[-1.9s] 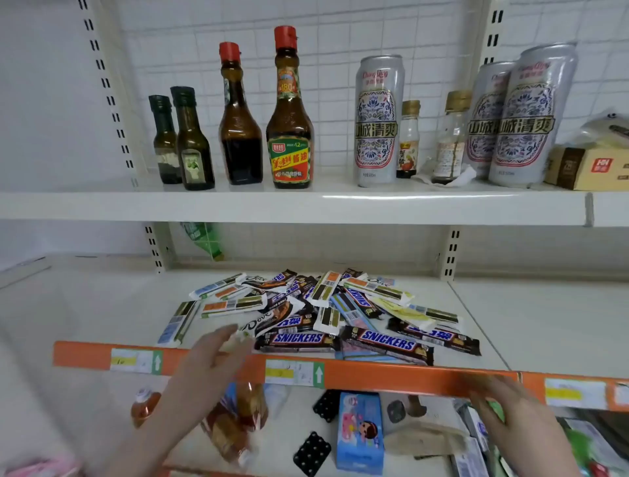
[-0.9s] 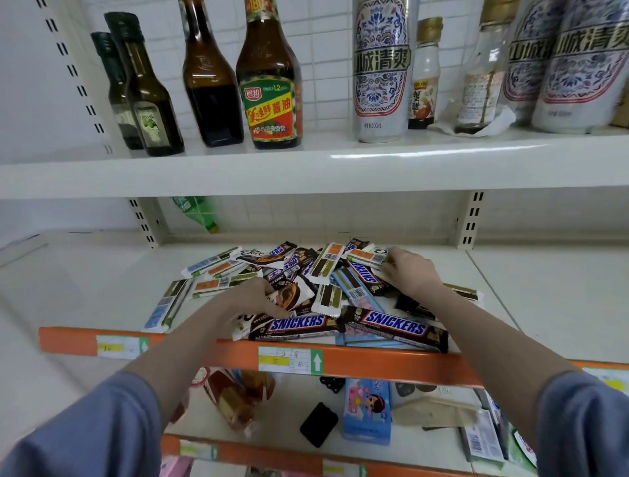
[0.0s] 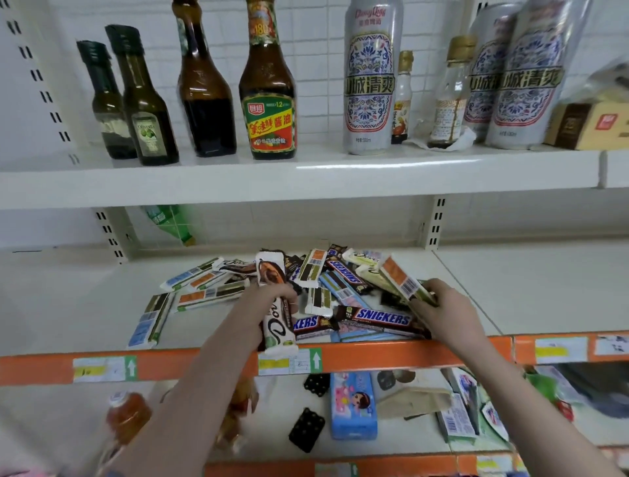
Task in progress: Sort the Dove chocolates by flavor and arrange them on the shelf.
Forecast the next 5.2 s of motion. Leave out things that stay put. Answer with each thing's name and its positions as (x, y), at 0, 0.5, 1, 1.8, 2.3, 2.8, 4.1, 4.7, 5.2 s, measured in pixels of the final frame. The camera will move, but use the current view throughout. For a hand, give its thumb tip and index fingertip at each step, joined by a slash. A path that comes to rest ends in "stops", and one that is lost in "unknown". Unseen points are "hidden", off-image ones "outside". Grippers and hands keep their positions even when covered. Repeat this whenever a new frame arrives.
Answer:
white and brown Dove bar: (407, 282) (541, 286) (608, 265) (548, 279) (507, 280) (468, 256) (454, 255) stops
white and brown Dove bar: (275, 305) (412, 301) (532, 275) (503, 276) (481, 282) (472, 281) (531, 277) (525, 281) (491, 253)
Snickers bar: hidden hidden hidden hidden hidden hidden (518, 275) (508, 277) (493, 281)
left hand: (299, 302)/(295, 297) (435, 286)/(440, 296) (561, 255)/(560, 262) (536, 269)/(527, 262) (507, 271)/(507, 270) (477, 254)/(491, 263) (543, 281)/(533, 272) (532, 272)/(518, 266) (503, 270)/(508, 271)
right hand: (412, 297)/(416, 288) (549, 301)/(550, 293) outside/(628, 264) (586, 288)/(570, 265) (549, 279)/(531, 265) (503, 253)/(500, 253) (571, 256)/(586, 263) (567, 284)/(552, 269) (530, 261)/(533, 251)

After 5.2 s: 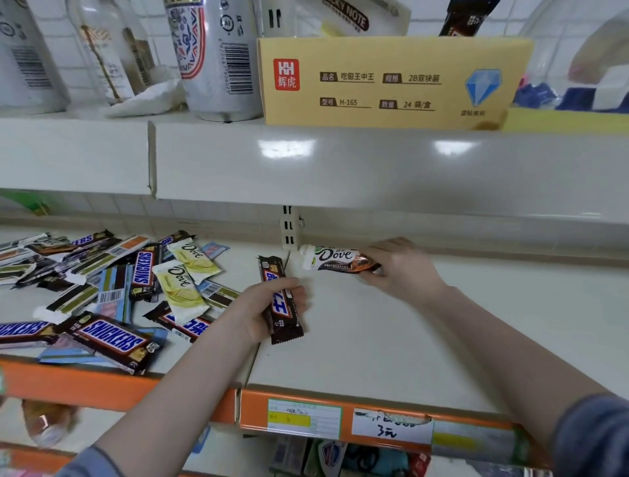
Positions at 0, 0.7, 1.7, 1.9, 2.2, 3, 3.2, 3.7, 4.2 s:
Snickers bar: (280, 300) (281, 296) (280, 295) (310, 304) (403, 322) (461, 314) (457, 308) (437, 276) (429, 262)
left hand: (302, 287)/(304, 289) (301, 284)/(302, 286) (291, 294)/(302, 287) (323, 307)/(330, 298) (416, 333)/(422, 324) (450, 321)/(460, 306) (438, 314)/(447, 296) (420, 277)/(413, 265) (405, 260)/(397, 253)
right hand: (367, 276)/(371, 264) (347, 267)/(341, 250) (361, 263)/(362, 249) (391, 266)/(388, 254) (456, 285)/(444, 274) (502, 325)/(488, 292) (491, 323)/(478, 293) (463, 281)/(458, 268) (453, 264)/(451, 267)

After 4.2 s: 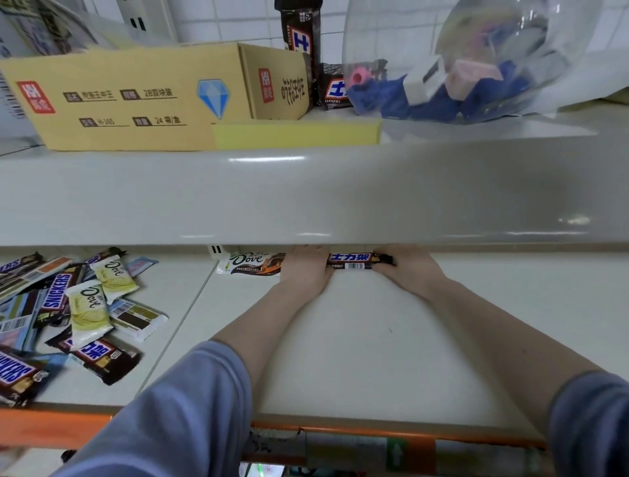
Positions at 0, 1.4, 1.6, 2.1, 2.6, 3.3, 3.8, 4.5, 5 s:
pale yellow Dove bar: (88, 313) (88, 313) (88, 313) (81, 308) (88, 307) (108, 320) (291, 314) (422, 295) (477, 275)
Snickers bar: (15, 374) (62, 363) (68, 362) (65, 355) (48, 333) (57, 327) (227, 309) (342, 303) (357, 313)
light blue and pink Dove bar: hidden hidden hidden outside outside outside (184, 292) (342, 328) (373, 337)
left hand: (329, 261)/(324, 253) outside/(32, 335) (2, 396)/(43, 345) (14, 394)/(32, 361) (15, 358)/outside (38, 334)/(38, 328) (246, 315)/(230, 307) (379, 299)/(368, 296) (384, 292)/(389, 301)
right hand: (375, 261)/(376, 264) (78, 338)/(110, 312) (83, 336)/(124, 308) (71, 329)/(128, 304) (101, 329)/(119, 300) (139, 326)/(138, 314) (324, 311)/(313, 301) (455, 316)/(449, 288) (499, 284)/(495, 263)

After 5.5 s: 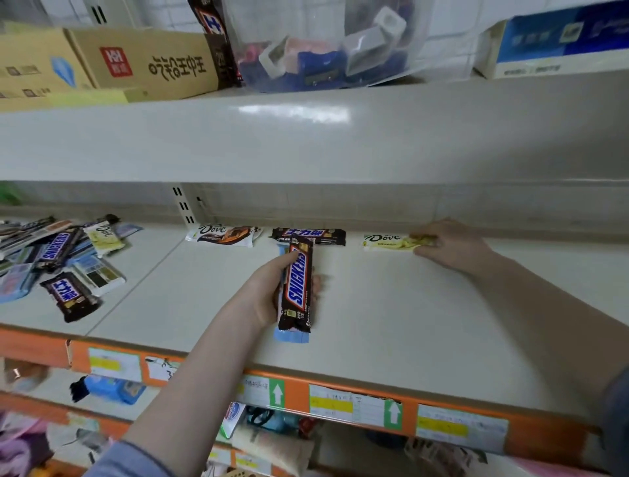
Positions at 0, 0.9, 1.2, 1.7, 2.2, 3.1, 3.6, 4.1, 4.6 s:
Snickers bar: (297, 284) (305, 288) (308, 288) (312, 275) (308, 294) (298, 237) (306, 241) stops
light blue and pink Dove bar: (287, 300) (285, 295) (286, 295) (268, 282) (256, 280) (243, 256) (249, 259) (248, 258) (263, 251)
left hand: (303, 255)/(316, 269) (321, 270)/(327, 283) (325, 261)/(333, 282) (298, 279)/(307, 273) (293, 287)/(293, 270) (257, 236)/(253, 235) (263, 239)/(261, 239) (257, 234)/(262, 234) (261, 213)/(269, 225)
right hand: (415, 249)/(410, 234) (356, 251)/(350, 244) (342, 257)/(334, 253) (364, 262)/(361, 260) (330, 308)/(324, 269) (321, 246)/(317, 230) (329, 251)/(325, 231) (330, 246)/(328, 226) (337, 265)/(335, 248)

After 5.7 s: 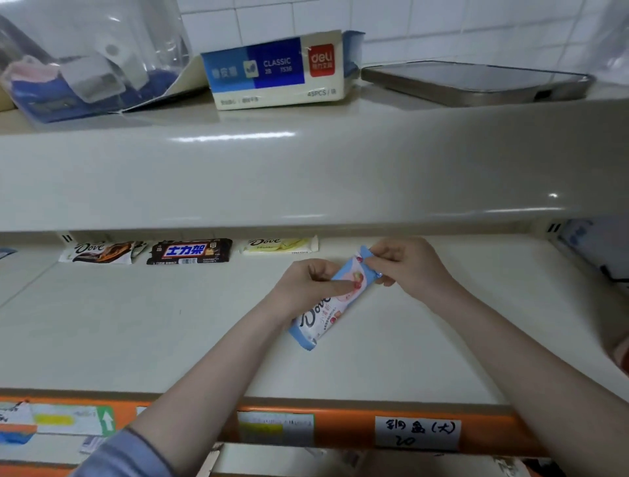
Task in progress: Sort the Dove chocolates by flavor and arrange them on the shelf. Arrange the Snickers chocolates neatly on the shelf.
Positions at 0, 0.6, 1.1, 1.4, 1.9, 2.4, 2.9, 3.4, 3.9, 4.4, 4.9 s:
light blue and pink Dove bar: (334, 298) (361, 290) (374, 263) (371, 250) (370, 245) (376, 241) stops
left hand: (353, 289)/(346, 287) (331, 285)/(337, 284) (345, 268)/(348, 248) (345, 252)/(342, 242) (346, 242)/(339, 242) (297, 294)/(290, 286) (54, 354)/(47, 334) outside outside outside outside
right hand: (368, 261)/(365, 263) (386, 297)/(377, 267) (398, 264)/(397, 252) (394, 249)/(404, 251) (394, 241)/(399, 243) (373, 283)/(373, 276) (133, 343)/(154, 321) outside outside outside outside

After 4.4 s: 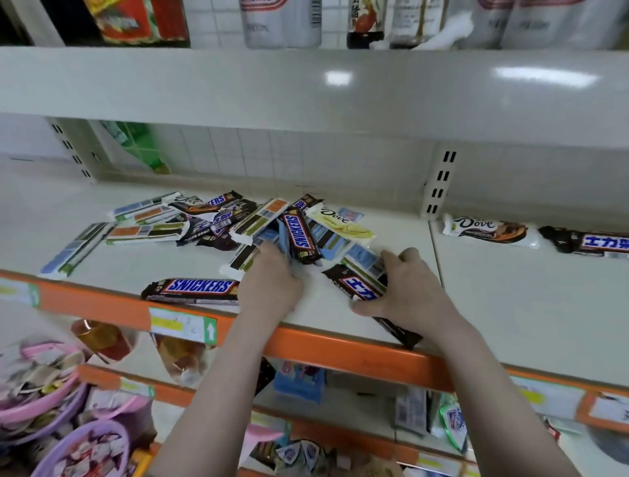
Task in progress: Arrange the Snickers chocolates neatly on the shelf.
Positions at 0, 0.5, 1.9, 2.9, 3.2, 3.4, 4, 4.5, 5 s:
Snickers bar: (371, 301) (365, 271) outside outside outside outside (625, 319) outside outside
light blue and pink Dove bar: (278, 248) (279, 275) (612, 314) (583, 307) (594, 310) (594, 310) (582, 310) outside outside
white, brown and blue Dove bar: (369, 264) (367, 261) outside outside outside outside outside outside outside
left hand: (291, 271)/(277, 256) (283, 270)/(278, 270) outside outside outside outside outside outside outside
right hand: (348, 299)/(375, 263) (370, 284)/(378, 278) outside outside outside outside outside outside outside

